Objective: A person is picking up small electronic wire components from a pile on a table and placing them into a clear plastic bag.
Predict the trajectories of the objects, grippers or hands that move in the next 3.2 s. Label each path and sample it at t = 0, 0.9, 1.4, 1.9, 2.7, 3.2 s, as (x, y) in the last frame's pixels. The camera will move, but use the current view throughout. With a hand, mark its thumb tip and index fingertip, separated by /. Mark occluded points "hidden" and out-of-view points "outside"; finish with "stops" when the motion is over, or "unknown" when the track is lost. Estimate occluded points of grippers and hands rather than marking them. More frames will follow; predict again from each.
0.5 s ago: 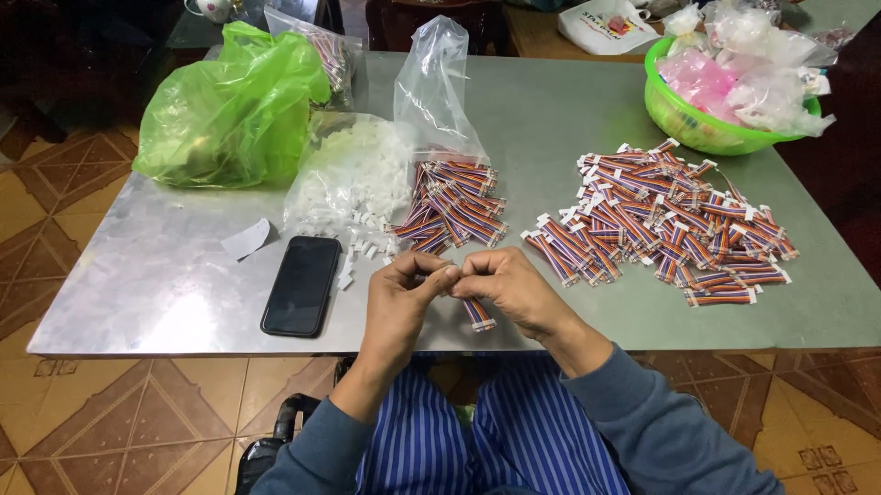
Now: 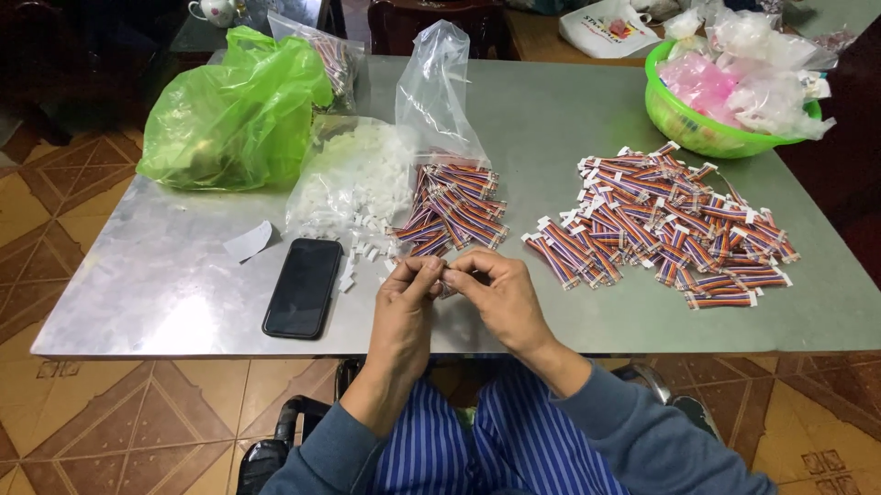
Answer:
short multicolored ribbon cable: (445, 279) (481, 250) (467, 258) (463, 256) (459, 265) (461, 267)
left hand: (439, 259)/(441, 266) (379, 287)/(386, 276) (433, 274)/(445, 262) (440, 260)/(442, 248) (441, 259)/(448, 247) (443, 264)/(452, 250)
right hand: (436, 275)/(437, 282) (473, 250)/(475, 253) (461, 261)/(462, 262) (463, 262)/(462, 266) (462, 269)/(460, 274) (461, 267)/(463, 281)

